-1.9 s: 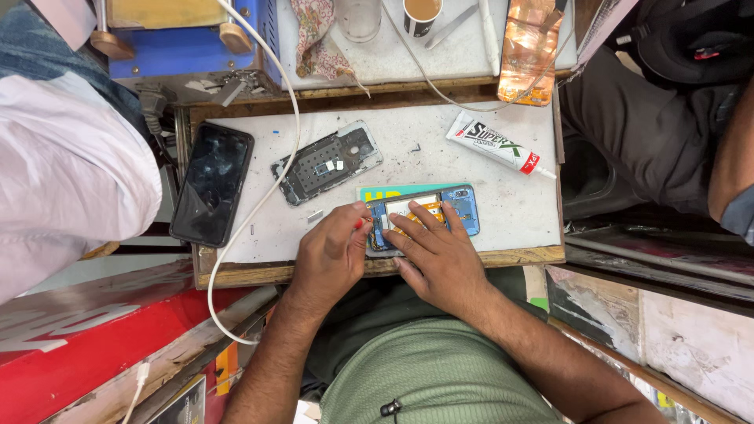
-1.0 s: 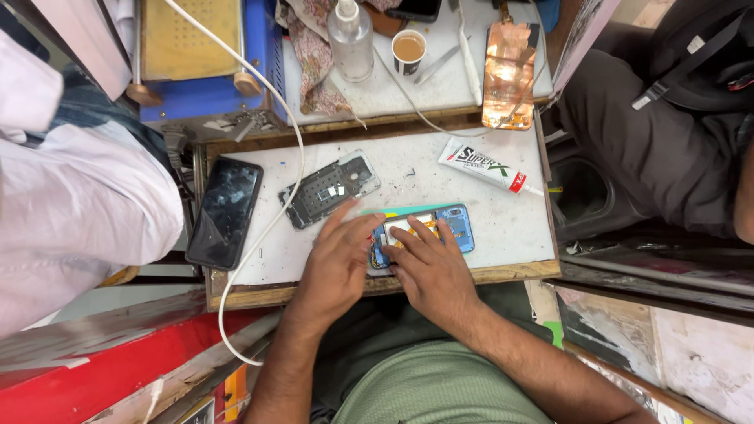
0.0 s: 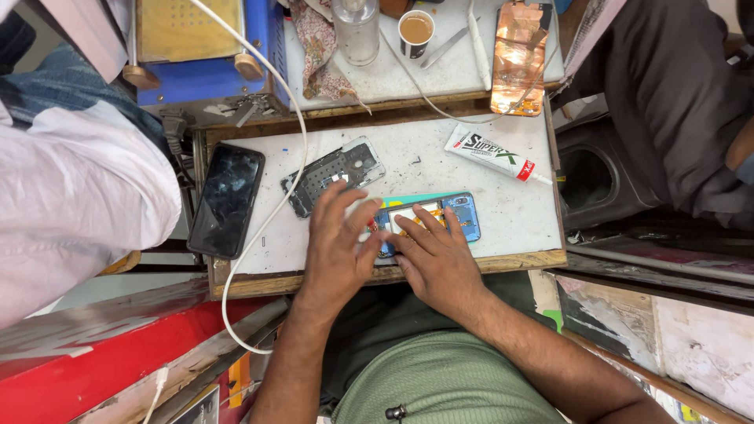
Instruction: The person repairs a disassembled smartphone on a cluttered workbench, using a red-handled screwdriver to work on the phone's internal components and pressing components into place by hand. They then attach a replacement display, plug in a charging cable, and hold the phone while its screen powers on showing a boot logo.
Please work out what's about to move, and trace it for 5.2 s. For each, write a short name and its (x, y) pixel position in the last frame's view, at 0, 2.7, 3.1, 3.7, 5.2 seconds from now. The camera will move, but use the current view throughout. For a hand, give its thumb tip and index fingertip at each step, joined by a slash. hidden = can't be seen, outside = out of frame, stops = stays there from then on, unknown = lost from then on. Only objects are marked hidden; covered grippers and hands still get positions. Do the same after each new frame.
red-handled screwdriver: (371, 224) hidden (362, 230) (306, 203) (334, 186)
left hand: (379, 232)/(373, 204) (378, 232)/(367, 212) (374, 231)/(364, 209) (321, 207)/(280, 182) (354, 180)/(316, 160)
right hand: (400, 262)/(386, 233) outside outside (451, 259)/(449, 210) (400, 266)/(384, 238)

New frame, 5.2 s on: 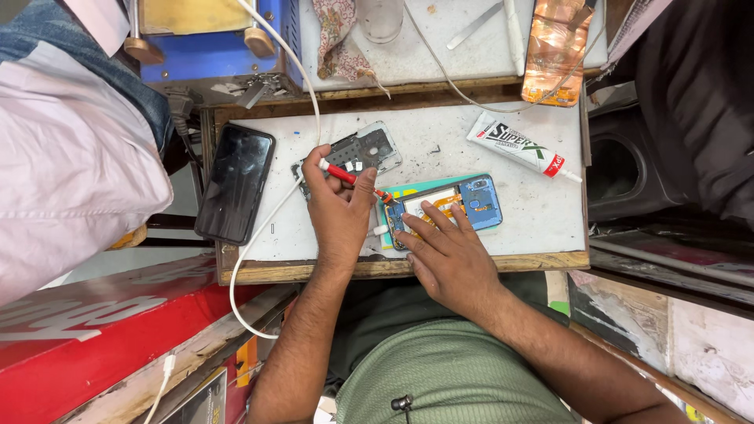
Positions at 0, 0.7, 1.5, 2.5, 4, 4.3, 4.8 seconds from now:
red-handled screwdriver: (348, 177) (351, 178) hidden hidden (392, 182) (374, 173) (344, 158)
left hand: (370, 171)/(329, 148) (373, 172)/(331, 148) (412, 198)/(409, 170) (402, 196)/(415, 174) (399, 194)/(407, 166) (396, 200)/(413, 175) (357, 159)/(330, 126)

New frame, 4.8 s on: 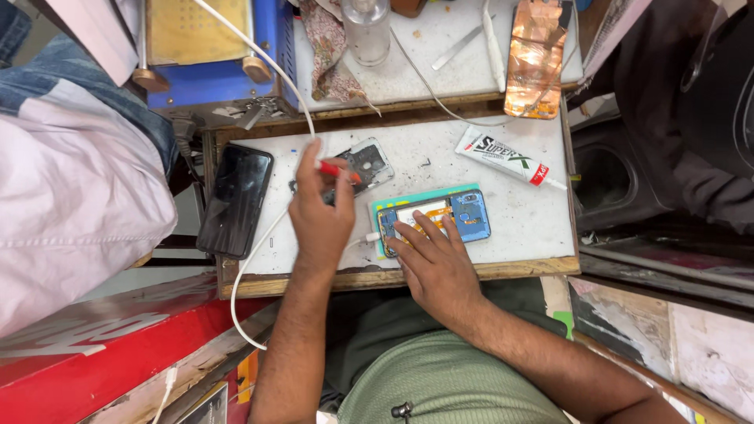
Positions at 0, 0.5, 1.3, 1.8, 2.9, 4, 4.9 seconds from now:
red-handled screwdriver: (337, 172) (324, 186) (340, 222) (339, 224) (350, 231) (378, 229) hidden
left hand: (349, 173)/(323, 143) (340, 193)/(301, 161) (352, 229)/(320, 197) (353, 229)/(319, 199) (364, 230)/(332, 211) (382, 231)/(386, 213) (391, 238)/(402, 223)
right hand: (406, 266)/(391, 239) (406, 257)/(397, 230) (408, 250)/(403, 234) stops

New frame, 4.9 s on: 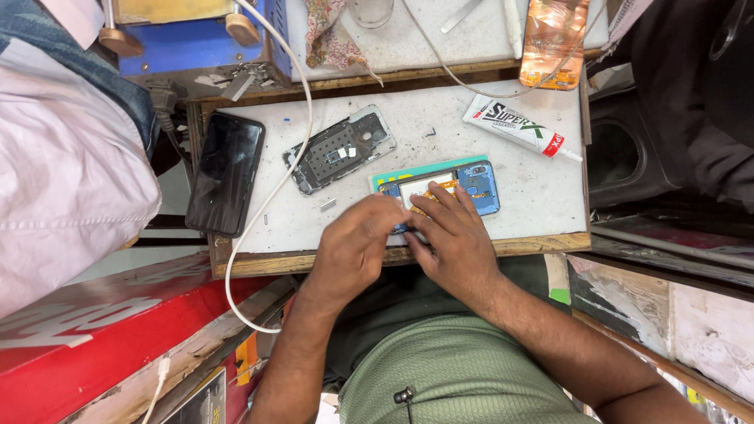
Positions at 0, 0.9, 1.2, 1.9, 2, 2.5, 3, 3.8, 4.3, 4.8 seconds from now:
red-handled screwdriver: hidden (359, 213) (369, 221) hidden hidden hidden hidden hidden hidden (300, 163)
left hand: (395, 223)/(408, 208) (376, 210)/(351, 191) (383, 219)/(385, 212) (393, 217)/(392, 210) (391, 226)/(403, 213) (387, 227)/(402, 212) (395, 219)/(405, 202) (392, 221)/(397, 197) (391, 219)/(402, 200) (324, 168)/(288, 140)

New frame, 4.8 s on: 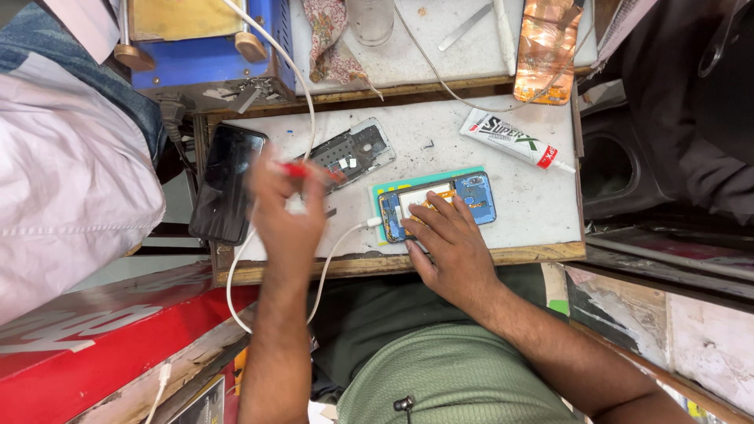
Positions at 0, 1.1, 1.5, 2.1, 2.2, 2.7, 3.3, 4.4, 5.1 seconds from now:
red-handled screwdriver: (304, 172) (357, 215) (360, 215) (362, 218) (364, 224) (381, 239) (375, 237) (372, 228) (372, 230)
left hand: (326, 177)/(293, 151) (378, 215)/(335, 190) (381, 215)/(341, 193) (384, 218)/(343, 197) (387, 223)/(344, 204) (403, 238)/(366, 221) (399, 239)/(356, 217) (393, 221)/(362, 216) (394, 223)/(365, 220)
right hand: (412, 247)/(406, 224) (418, 243)/(413, 219) (421, 243)/(415, 219) (417, 243)/(413, 221) (417, 244)/(414, 221) (420, 244)/(417, 235) (420, 246)/(421, 239) (423, 240)/(420, 214) (423, 239)/(420, 214)

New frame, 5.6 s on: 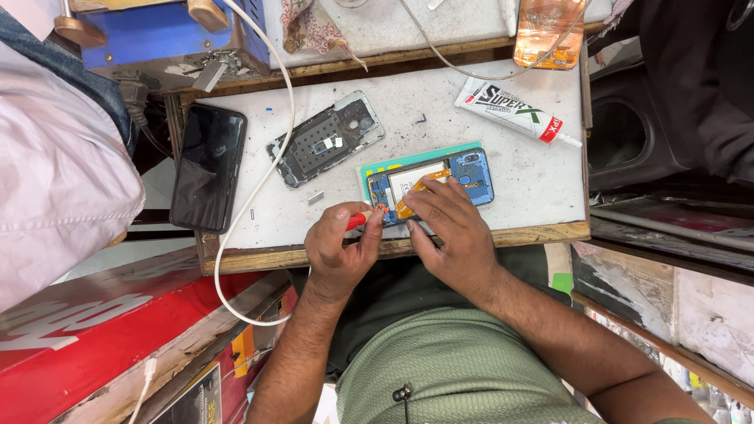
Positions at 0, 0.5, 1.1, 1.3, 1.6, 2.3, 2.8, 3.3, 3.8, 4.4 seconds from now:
red-handled screwdriver: (357, 220) (358, 218) (379, 208) (353, 196) (337, 192) (350, 207) (378, 216) hidden hidden hidden
left hand: (380, 211)/(346, 212) (381, 211)/(346, 209) (390, 206)/(376, 188) (371, 199)/(336, 167) (357, 197)/(313, 163) (367, 206)/(329, 186) (387, 220)/(396, 207) (384, 218)/(398, 197) (376, 231)/(409, 197) (378, 230)/(402, 199)
right hand: (413, 226)/(407, 198) (412, 226)/(407, 199) (415, 228)/(410, 201) (415, 228)/(409, 201) (413, 228)/(407, 202) (412, 228)/(405, 202) (413, 228)/(405, 203) (418, 233)/(406, 214) (396, 213)/(389, 152) (386, 224)/(365, 158)

